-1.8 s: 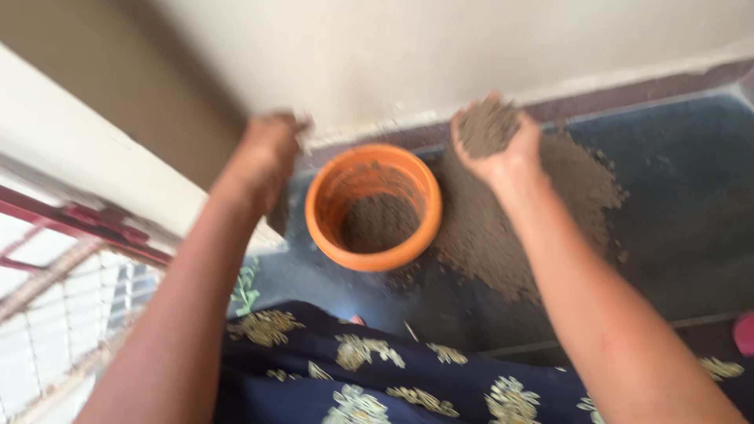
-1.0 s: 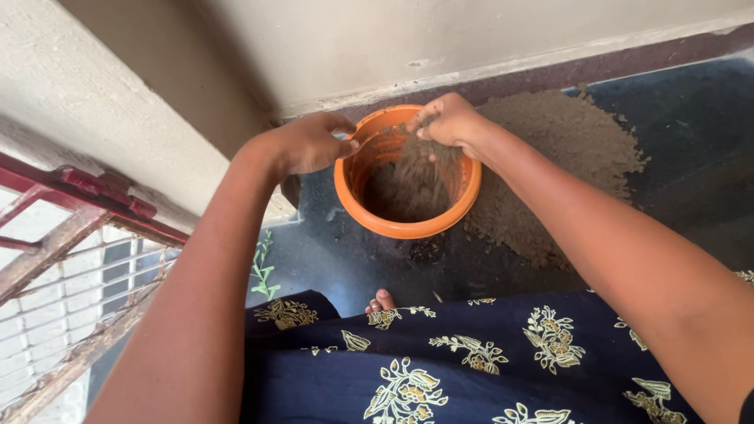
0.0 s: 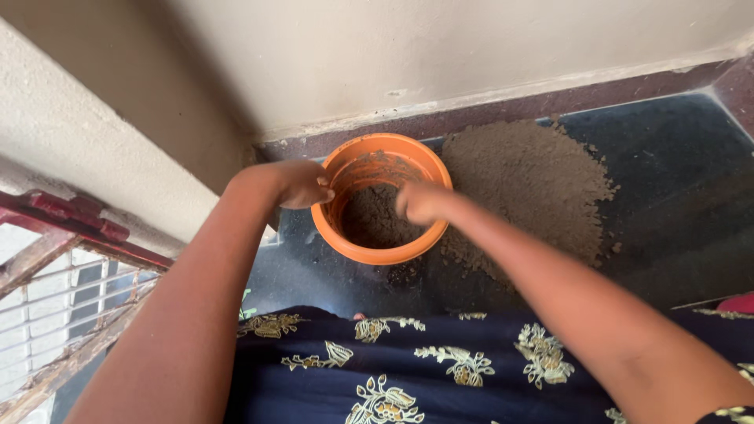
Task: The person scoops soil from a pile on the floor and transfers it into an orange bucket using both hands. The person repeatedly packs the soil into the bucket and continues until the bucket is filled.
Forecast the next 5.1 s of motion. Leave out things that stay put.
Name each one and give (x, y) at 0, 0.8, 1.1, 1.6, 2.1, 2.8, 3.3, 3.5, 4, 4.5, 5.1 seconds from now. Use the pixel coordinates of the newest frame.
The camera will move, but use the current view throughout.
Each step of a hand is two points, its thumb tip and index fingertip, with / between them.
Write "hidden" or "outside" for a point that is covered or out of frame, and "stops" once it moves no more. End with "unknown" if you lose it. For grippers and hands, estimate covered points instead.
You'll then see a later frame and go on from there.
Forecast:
handful of brown soil: (375, 216) (375, 216) (385, 206) (382, 201) (388, 196) (365, 208) (381, 200) (380, 204) stops
left hand: (333, 195)/(330, 186) (331, 203)/(329, 192) (336, 199)/(333, 189) (335, 201)/(333, 190) (332, 202)/(332, 192) (329, 203)/(329, 194) (333, 202)/(333, 193) (332, 202)/(332, 193) (330, 205)/(330, 194) (326, 210)/(326, 203) (329, 212)/(329, 202)
right hand: (424, 211)/(395, 217) (411, 231)/(382, 218) (388, 214)/(386, 209) (387, 187)/(379, 181) (396, 176)/(392, 178) (400, 233)/(382, 237) (370, 163)/(368, 170) (384, 174)/(365, 170) (369, 175)/(376, 174) (384, 187)/(391, 188) (406, 225)/(399, 220)

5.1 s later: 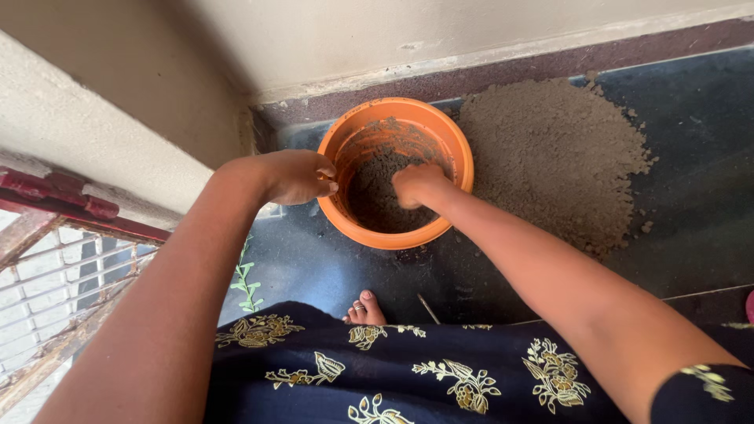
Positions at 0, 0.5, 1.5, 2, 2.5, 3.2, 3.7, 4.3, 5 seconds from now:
left hand: (332, 192)/(333, 179) (336, 190)/(334, 179) (354, 185)/(350, 171) (355, 193)/(352, 169) (362, 195)/(361, 175) (363, 206)/(365, 187) (371, 205)/(371, 190) (417, 209)/(415, 189) (442, 206)/(440, 187)
right hand: (417, 200)/(410, 193) (385, 209)/(363, 194) (485, 114)/(474, 106) (517, 186)/(556, 168) (475, 190)/(479, 156) (489, 211)/(502, 172) (551, 150)/(558, 134) (568, 171)/(571, 161) (539, 195)/(555, 187)

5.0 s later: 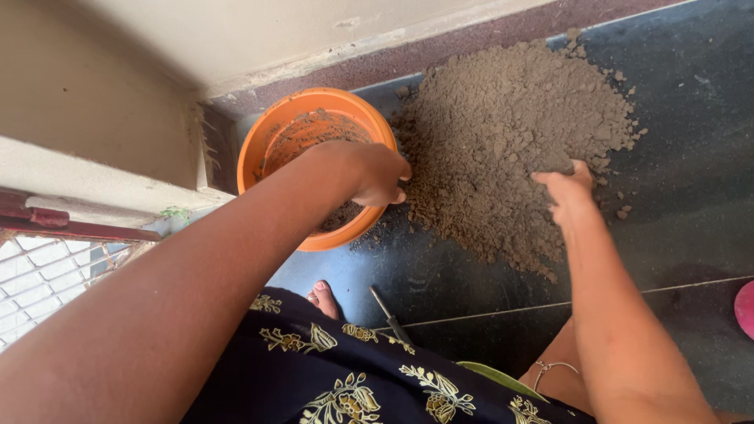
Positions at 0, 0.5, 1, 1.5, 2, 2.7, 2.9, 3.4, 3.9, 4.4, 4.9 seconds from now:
double handful of brown soil: hidden hidden hidden hidden hidden hidden hidden (519, 136) (519, 136) (511, 129) (554, 129)
left hand: (401, 202)/(406, 178) (430, 190)/(428, 174) (411, 181)/(409, 163) (378, 183)/(383, 159) (375, 177)/(386, 154) (385, 177)/(389, 150) (417, 185)/(421, 154) (484, 134)/(467, 103) (483, 135)/(459, 106) (499, 141)/(497, 125) (536, 116)/(544, 101)
right hand: (534, 176)/(555, 165) (541, 100)/(527, 125) (541, 107)/(552, 99) (532, 114)/(525, 92) (541, 236)/(524, 243) (514, 150)/(511, 155) (590, 85)/(595, 99) (551, 139)/(577, 121) (572, 127)/(581, 104) (525, 133)/(521, 120) (573, 122)/(555, 106)

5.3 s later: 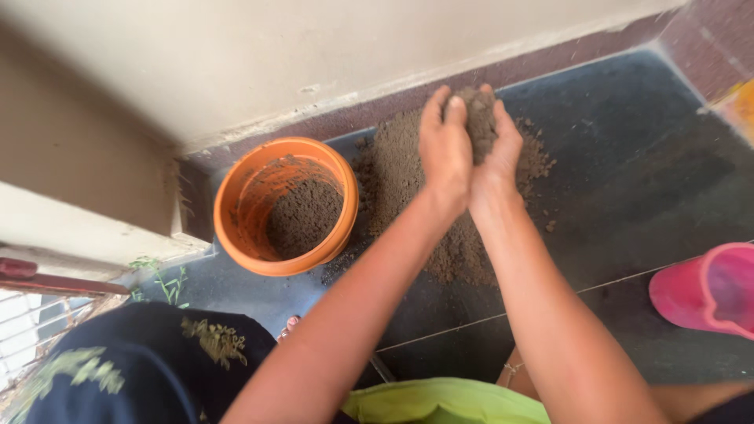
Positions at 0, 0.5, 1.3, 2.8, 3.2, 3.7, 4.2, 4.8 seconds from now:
double handful of brown soil: (475, 120) (308, 86) (229, 169) (223, 182) (221, 177) (214, 176) (214, 169) (217, 186)
left hand: (455, 104)/(447, 92) (284, 59)/(304, 52) (245, 136)/(257, 132) (237, 150)/(262, 156) (241, 148)/(249, 146) (240, 151)/(253, 149) (241, 168)/(253, 153) (252, 172)/(254, 171)
right hand: (497, 106)/(481, 88) (334, 48)/(306, 40) (237, 146)/(229, 124) (256, 153)/(254, 144) (233, 132)/(269, 149) (240, 132)/(262, 153) (266, 149)/(262, 143) (257, 156)/(262, 144)

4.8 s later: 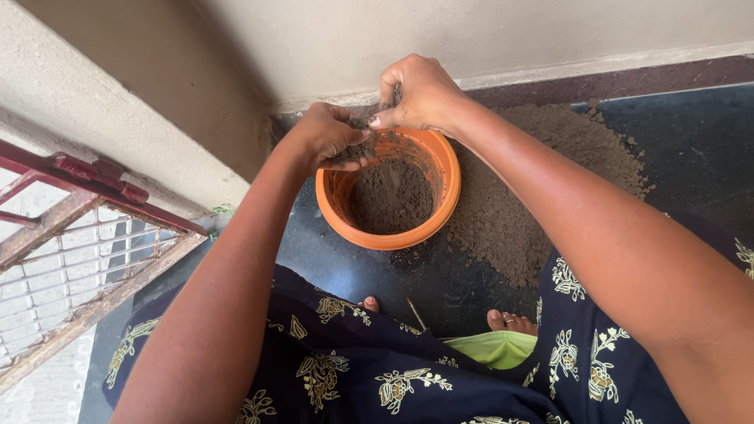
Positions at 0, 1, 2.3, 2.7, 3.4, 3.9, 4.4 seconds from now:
double handful of brown soil: (359, 139) (360, 142) (392, 206) stops
left hand: (370, 135)/(368, 135) (374, 142)/(381, 122) (360, 152)/(386, 134) (349, 165)/(369, 156) (349, 171)/(361, 168) (349, 166)/(360, 164) (372, 170)/(384, 144)
right hand: (376, 121)/(382, 111) (368, 95)/(393, 119) (401, 144)/(393, 146) (406, 214)/(406, 213) (406, 192)/(400, 191) (393, 163)/(407, 172) (427, 161)/(419, 153)

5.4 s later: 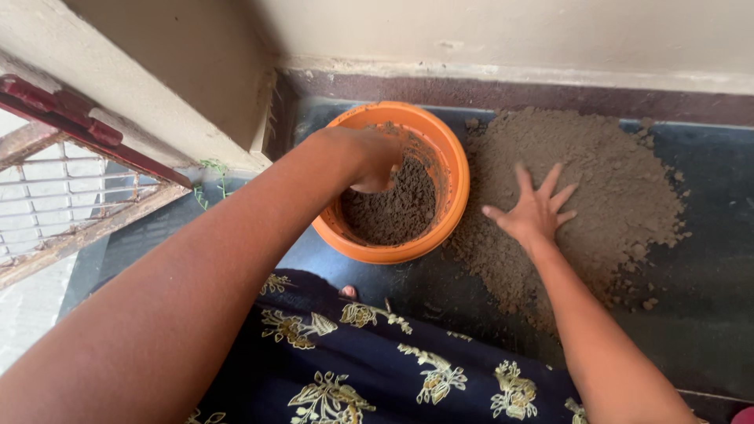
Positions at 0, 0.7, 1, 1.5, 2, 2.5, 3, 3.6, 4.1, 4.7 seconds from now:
left hand: (384, 185)/(396, 173) (389, 180)/(414, 178) (406, 188)/(426, 174) (441, 187)/(457, 169) (452, 187)/(484, 172) (447, 198)/(466, 172) (421, 179)/(451, 167) (401, 197)/(413, 177) (415, 188)/(444, 178) (520, 166)/(523, 144)
right hand: (485, 210)/(523, 162) (593, 180)/(609, 171) (621, 212)/(626, 192) (593, 243)/(603, 211) (569, 288)/(564, 284) (540, 294)/(531, 294) (537, 262)/(539, 257) (540, 226)/(543, 201) (537, 224)/(557, 202) (592, 194)/(587, 178)

